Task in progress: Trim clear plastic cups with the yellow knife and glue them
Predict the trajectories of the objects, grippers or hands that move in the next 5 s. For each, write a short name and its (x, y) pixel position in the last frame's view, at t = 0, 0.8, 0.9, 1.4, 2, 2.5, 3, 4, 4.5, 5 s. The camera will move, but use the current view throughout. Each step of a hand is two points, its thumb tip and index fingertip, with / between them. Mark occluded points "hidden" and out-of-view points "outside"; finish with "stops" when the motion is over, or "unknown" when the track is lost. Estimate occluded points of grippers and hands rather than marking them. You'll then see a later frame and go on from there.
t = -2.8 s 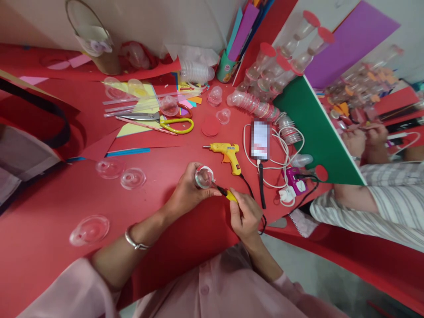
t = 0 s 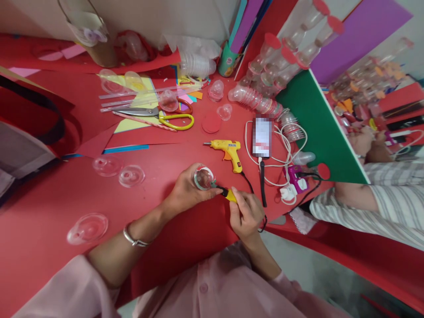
left hand: (225, 190)/(208, 179) (222, 188)/(209, 173) (223, 191)/(207, 171) (223, 194)/(204, 170) (223, 193)/(207, 170) (224, 190)/(207, 173) (224, 192)/(207, 172) (224, 189)/(208, 171) (223, 189)/(207, 176) (223, 190)/(209, 177)

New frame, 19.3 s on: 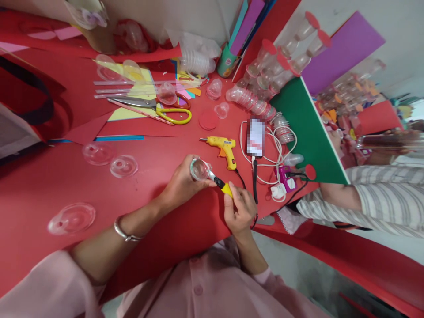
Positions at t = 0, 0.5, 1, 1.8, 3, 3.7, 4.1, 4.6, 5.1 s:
small clear plastic cup: (200, 170) (202, 170) (201, 172) (201, 172) (202, 171) (200, 175) (201, 172) (188, 171) (178, 168)
yellow utility knife: (226, 188) (224, 190) (223, 190) (224, 190) (224, 191) (223, 190) (223, 189) (212, 182) (204, 179)
left hand: (218, 183)/(201, 167) (218, 189)/(202, 164) (217, 188)/(202, 165) (218, 189)/(202, 169) (218, 190)/(204, 165) (218, 187)/(203, 172) (220, 187)/(203, 168) (209, 187)/(191, 165) (201, 177)/(182, 162)
right hand: (228, 196)/(230, 182) (227, 197)/(227, 183) (226, 197)/(226, 182) (226, 197)/(227, 183) (227, 198)/(228, 183) (226, 197)/(227, 182) (223, 195)/(222, 181) (211, 187)/(206, 173) (203, 182)/(200, 172)

